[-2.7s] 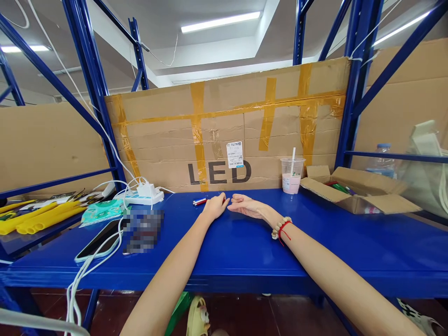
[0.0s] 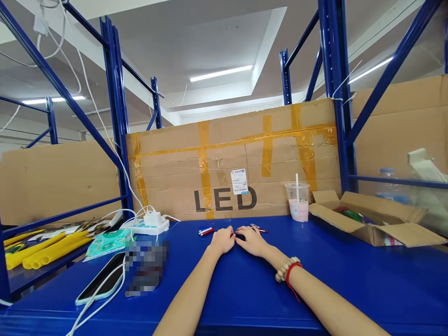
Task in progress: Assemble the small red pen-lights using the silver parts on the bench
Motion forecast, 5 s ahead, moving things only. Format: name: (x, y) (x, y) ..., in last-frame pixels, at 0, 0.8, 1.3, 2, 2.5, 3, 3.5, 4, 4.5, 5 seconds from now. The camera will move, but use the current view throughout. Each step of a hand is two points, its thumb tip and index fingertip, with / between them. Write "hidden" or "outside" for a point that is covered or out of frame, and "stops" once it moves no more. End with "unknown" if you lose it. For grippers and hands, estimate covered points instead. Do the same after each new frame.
small silver pen-light part: hidden (235, 234) (237, 233) (236, 234) (238, 234) (240, 226) (240, 222) (239, 221) (234, 229) (233, 229)
left hand: (233, 234)/(232, 235) (233, 233)/(234, 232) (236, 235)/(235, 234) (236, 234)/(233, 234) (237, 228)/(232, 230) (237, 226)/(233, 226) (240, 228)/(236, 230) (234, 229)/(233, 228) stops
right hand: (235, 237)/(232, 237) (239, 237)/(232, 236) (243, 238)/(236, 233) (244, 240)/(236, 234) (241, 237)/(238, 237) (242, 231)/(238, 226) (242, 220)/(239, 224) (239, 224)/(239, 222) (235, 229)/(234, 229) (235, 229)/(234, 228)

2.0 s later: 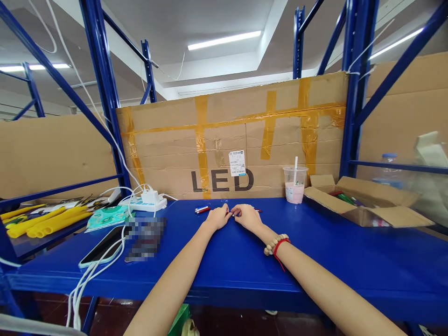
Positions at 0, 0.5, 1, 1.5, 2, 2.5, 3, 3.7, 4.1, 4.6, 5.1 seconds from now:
small silver pen-light part: (231, 213) (233, 213) (235, 205) (235, 202) (234, 201) (229, 209) (228, 208) (229, 206) (230, 208) (232, 205) (232, 203)
right hand: (238, 218)/(231, 213) (236, 215)/(233, 215) (237, 210)/(234, 205) (238, 200)/(234, 204) (235, 204)/(235, 202) (230, 208)/(229, 208) (230, 208)/(229, 207) (231, 205)/(228, 206) (232, 205)/(228, 206) (235, 199)/(233, 201) (234, 201)/(233, 202)

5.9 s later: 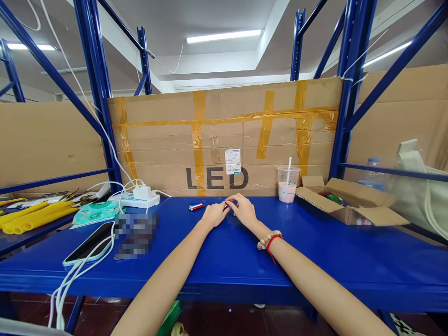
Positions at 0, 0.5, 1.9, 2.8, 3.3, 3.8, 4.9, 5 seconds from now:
right hand: (228, 201)/(226, 202) (228, 200)/(227, 201) (226, 202)/(226, 203) (229, 202)/(232, 207) (230, 206)/(235, 214) (230, 203)/(235, 213) (249, 209)/(247, 209) (247, 210)/(246, 210)

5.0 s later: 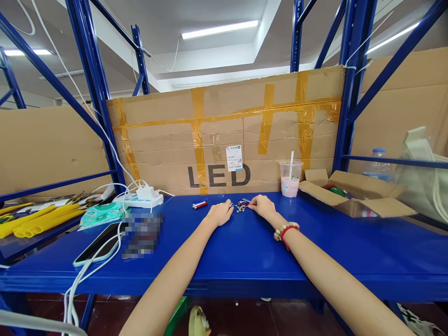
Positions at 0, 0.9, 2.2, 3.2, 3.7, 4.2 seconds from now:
red pen-light barrel: (249, 203) (237, 203) (241, 197) (235, 200) (232, 205) (224, 203)
small silver pen-light part: (232, 204) (227, 196) (228, 196) (230, 197) (228, 205) hidden
left hand: (233, 207)/(230, 207) (227, 198)/(228, 199) (228, 198)/(229, 201) (229, 199)/(230, 203) (229, 206)/(228, 205) (217, 206)/(217, 203)
right hand: (250, 206)/(249, 206) (232, 205)/(232, 203) (237, 195)/(238, 201) (234, 201)/(234, 201) (237, 201)/(233, 204) (239, 202)/(234, 200)

